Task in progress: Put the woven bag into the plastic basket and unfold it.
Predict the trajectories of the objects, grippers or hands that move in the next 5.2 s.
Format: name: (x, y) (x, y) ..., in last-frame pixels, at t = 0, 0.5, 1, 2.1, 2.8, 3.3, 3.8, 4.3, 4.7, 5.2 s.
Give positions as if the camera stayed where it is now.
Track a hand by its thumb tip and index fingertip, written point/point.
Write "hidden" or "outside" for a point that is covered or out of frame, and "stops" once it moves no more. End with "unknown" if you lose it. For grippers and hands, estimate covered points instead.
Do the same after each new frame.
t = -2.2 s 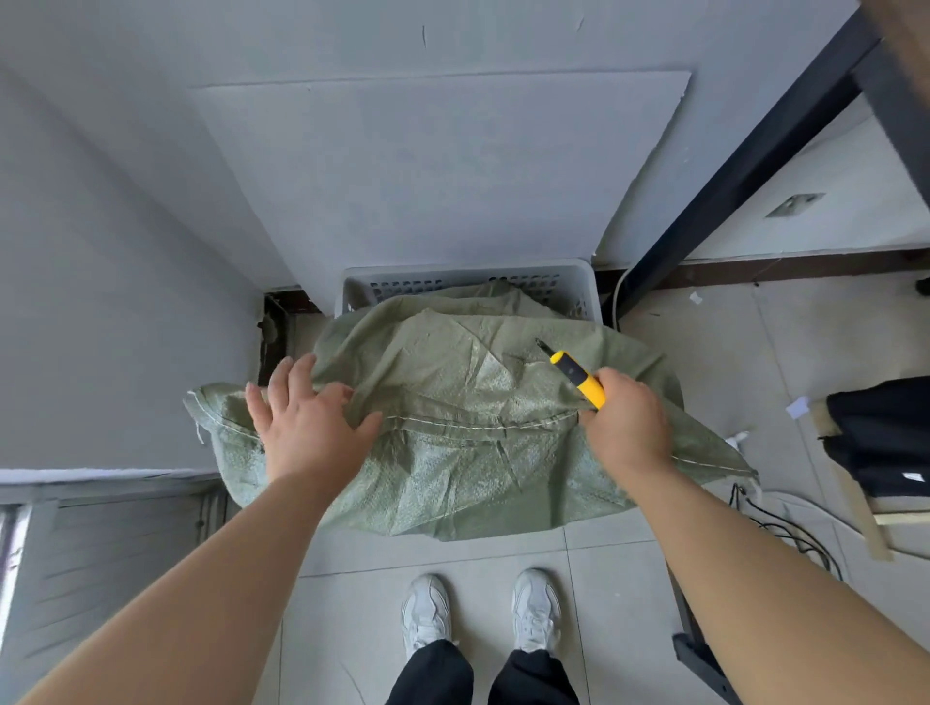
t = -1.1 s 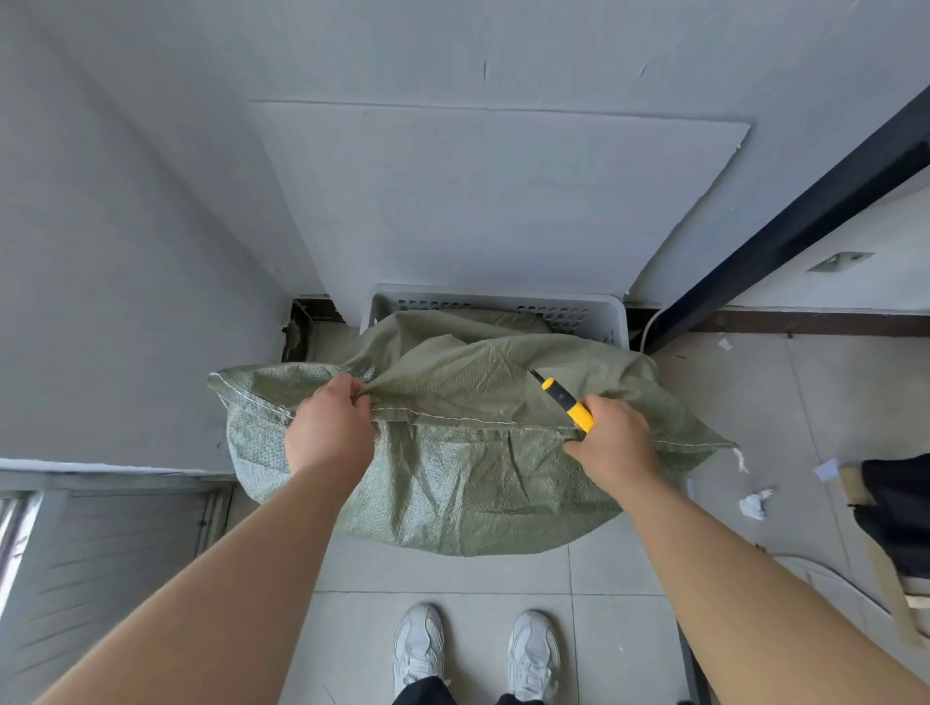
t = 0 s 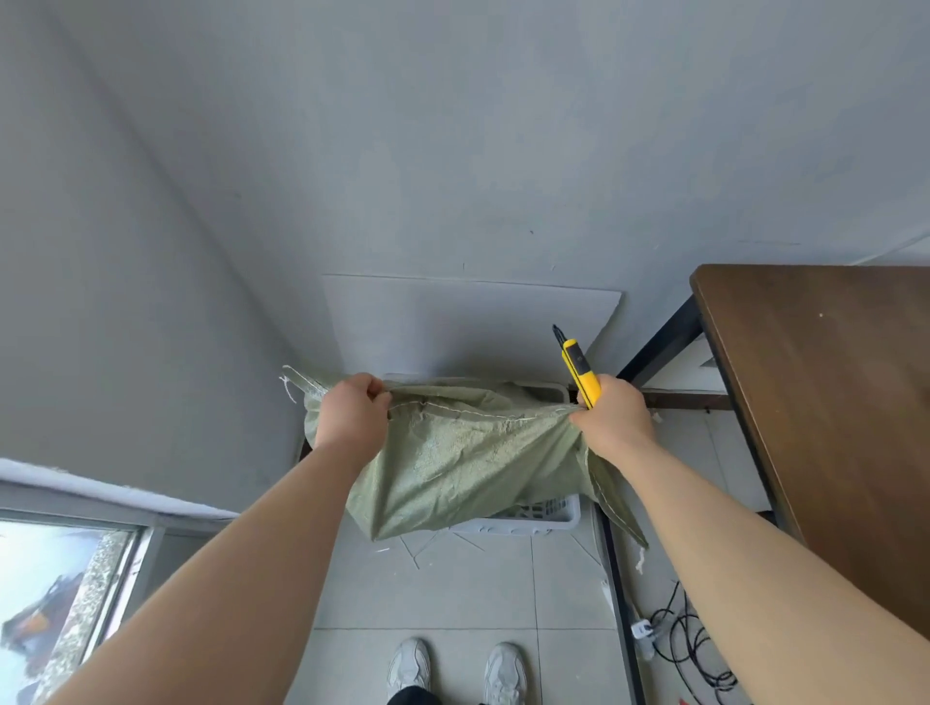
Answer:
green woven bag: (462, 458) (472, 439) (482, 428) (480, 418) (491, 393) (482, 379) (471, 356) (457, 337) (455, 316) (443, 307)
yellow and black utility knife: (581, 372) (600, 360) (615, 334) (631, 283) (656, 222) (680, 182) (686, 142) (714, 91) (781, 3) outside
left hand: (381, 389)/(384, 394) (376, 349)/(382, 351) (390, 329)/(404, 334) (367, 284)/(385, 296) (367, 223)/(391, 241) (336, 175)/(362, 190) (310, 122)/(341, 135) (272, 54)/(309, 74) outside outside
right hand: (579, 409)/(580, 403) (589, 413)/(593, 404) (589, 391)/(603, 378) (611, 334)/(621, 323) (628, 288)/(646, 269) (635, 248)/(659, 227) (641, 215)/(667, 187) (644, 164)/(676, 140) (679, 93)/(720, 57) (703, 2)/outside

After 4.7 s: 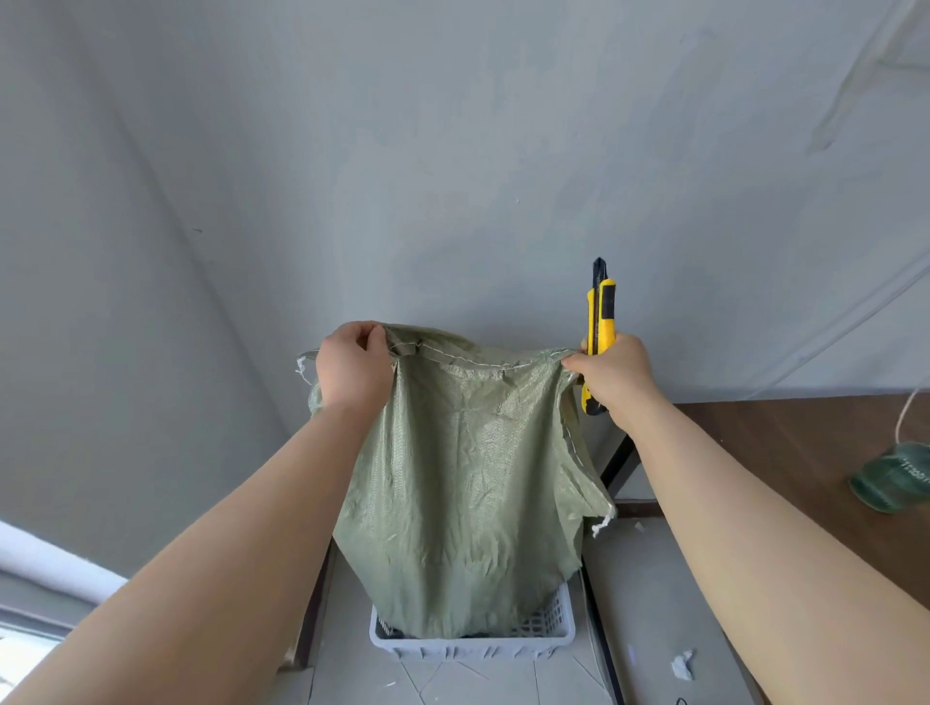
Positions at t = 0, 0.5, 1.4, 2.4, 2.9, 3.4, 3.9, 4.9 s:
green woven bag: (465, 480) (459, 477) (453, 460) (449, 435) (444, 424) (429, 422) (404, 442) outside
yellow and black utility knife: (600, 333) (601, 308) (610, 264) (631, 204) (660, 157) (650, 142) (596, 93) (135, 406)
left hand: (373, 330)/(388, 333) (359, 305)/(371, 305) (336, 267)/(354, 269) (323, 202)/(340, 208) (294, 155)/(317, 157) (273, 144)/(300, 152) (127, 138)/(168, 138) unknown
right hand: (566, 362)/(579, 353) (566, 335)/(579, 327) (568, 292)/(583, 285) (577, 234)/(599, 224) (596, 193)/(620, 182) (583, 186)/(609, 167) (521, 142)/(555, 123) outside/(11, 537)

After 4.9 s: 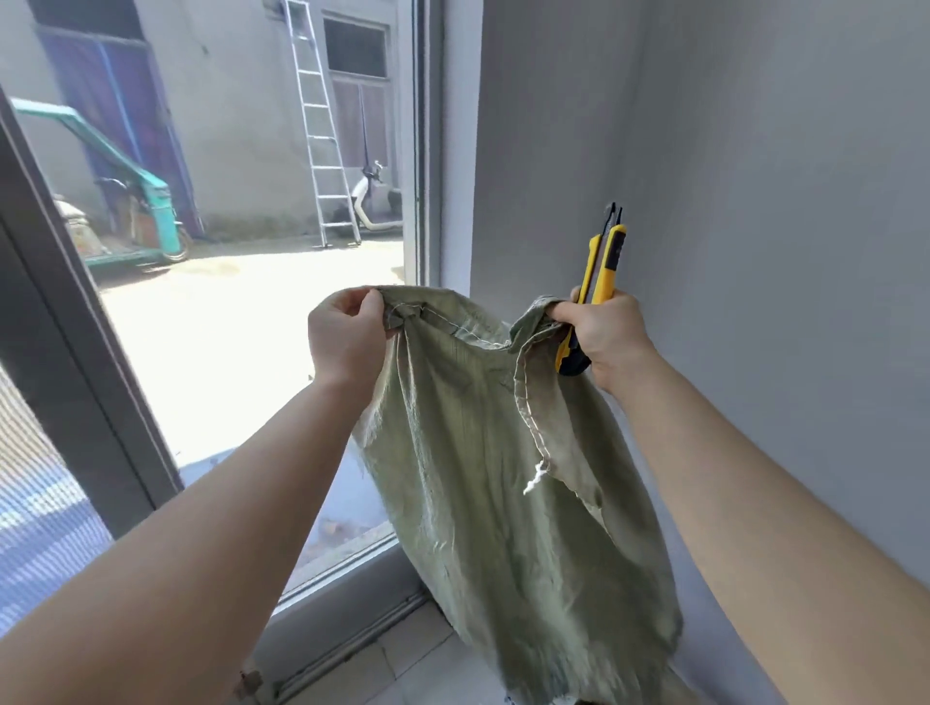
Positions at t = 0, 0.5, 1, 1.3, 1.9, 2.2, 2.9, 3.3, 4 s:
green woven bag: (516, 487) (243, 616) outside outside hidden hidden hidden hidden hidden
yellow and black utility knife: (596, 289) (288, 337) outside outside hidden hidden hidden hidden hidden
left hand: (375, 297)/(391, 297) outside unknown
right hand: (548, 311)/(565, 299) (248, 378)/(258, 364) outside outside unknown

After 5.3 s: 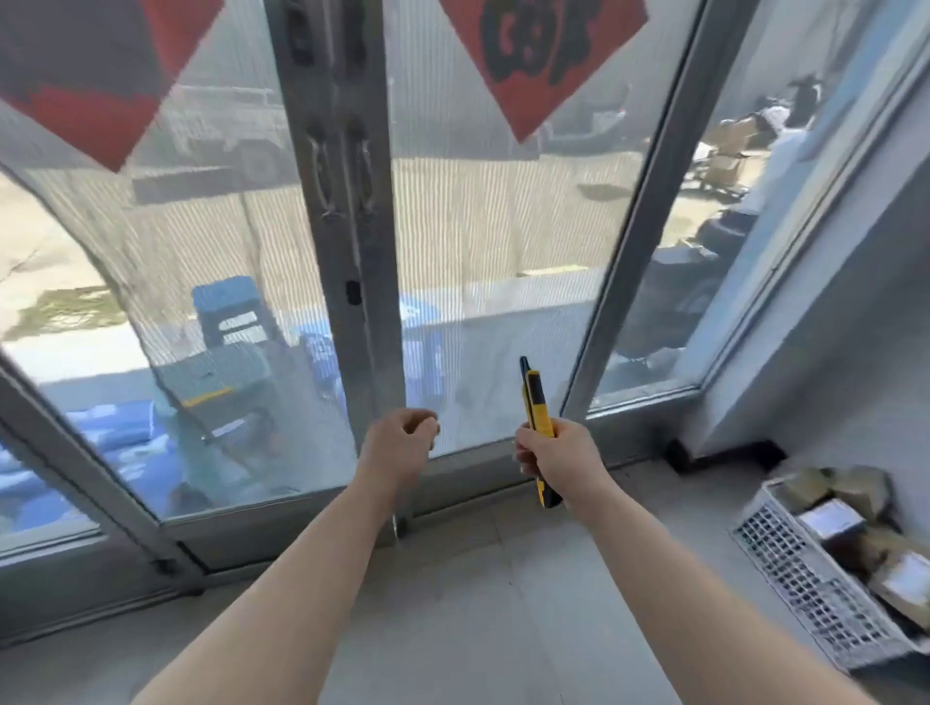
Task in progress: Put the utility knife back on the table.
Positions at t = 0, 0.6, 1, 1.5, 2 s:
yellow and black utility knife: (539, 427) outside outside outside outside
left hand: (430, 419)/(440, 419) outside outside outside outside
right hand: (520, 433)/(516, 439) outside outside outside outside

